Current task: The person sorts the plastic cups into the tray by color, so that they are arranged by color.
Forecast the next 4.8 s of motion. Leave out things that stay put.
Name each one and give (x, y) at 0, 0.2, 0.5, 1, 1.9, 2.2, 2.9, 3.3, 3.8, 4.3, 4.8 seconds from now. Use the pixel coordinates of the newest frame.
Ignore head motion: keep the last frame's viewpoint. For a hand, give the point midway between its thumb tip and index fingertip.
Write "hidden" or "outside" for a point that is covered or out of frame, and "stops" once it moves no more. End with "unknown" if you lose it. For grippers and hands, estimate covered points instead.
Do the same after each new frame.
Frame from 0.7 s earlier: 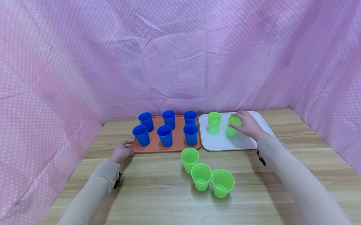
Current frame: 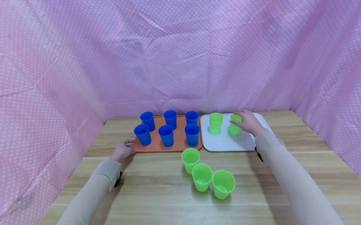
right hand: (233, 117) (233, 117) (231, 117) (233, 117) (235, 123) (233, 128) (225, 136) (222, 143) (220, 156) (221, 173) (217, 181)

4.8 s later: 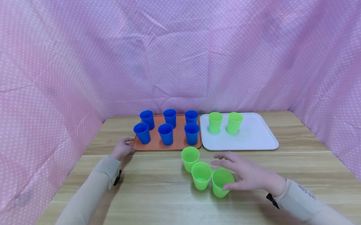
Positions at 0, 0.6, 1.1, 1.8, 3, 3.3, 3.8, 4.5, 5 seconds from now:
green plastic cup: (223, 182) (220, 181) (220, 178) (220, 173) (233, 151) (237, 148) (246, 136) (253, 125) (251, 122)
right hand: (216, 178) (212, 180) (214, 178) (216, 174) (230, 150) (235, 146) (244, 133) (252, 123) unknown

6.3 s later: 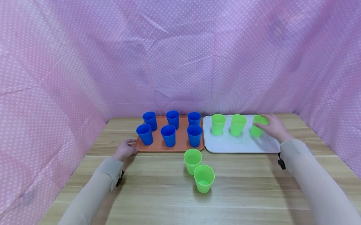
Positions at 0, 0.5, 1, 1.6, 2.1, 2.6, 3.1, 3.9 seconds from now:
right hand: (258, 119) (260, 118) (253, 120) (233, 132) (221, 143) (214, 154) (208, 172) (206, 187)

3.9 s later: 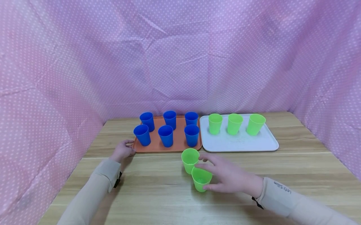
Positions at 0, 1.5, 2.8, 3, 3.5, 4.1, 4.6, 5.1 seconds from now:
green plastic cup: (201, 178) (208, 176) (219, 169) (220, 168) (221, 164) (222, 155) (222, 148) (221, 140)
right hand: (197, 179) (203, 177) (215, 170) (216, 170) (216, 166) (218, 156) (219, 145) (218, 137)

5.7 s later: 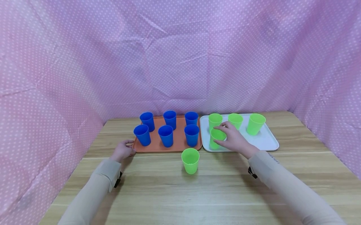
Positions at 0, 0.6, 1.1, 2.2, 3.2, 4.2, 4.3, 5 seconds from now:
right hand: (214, 135) (212, 135) (213, 135) (207, 135) (192, 146) (180, 160) (180, 160) (180, 163)

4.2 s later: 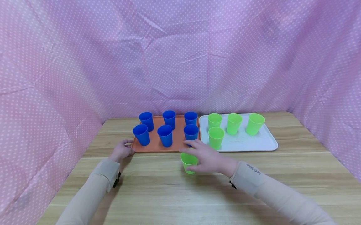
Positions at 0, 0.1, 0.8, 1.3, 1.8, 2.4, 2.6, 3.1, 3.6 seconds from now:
green plastic cup: (189, 162) (189, 162) (190, 161) (191, 162) (196, 162) (204, 164) (208, 165) (228, 161) hidden
right hand: (181, 161) (180, 162) (181, 165) (183, 164) (188, 164) (197, 166) (202, 166) (223, 160) unknown

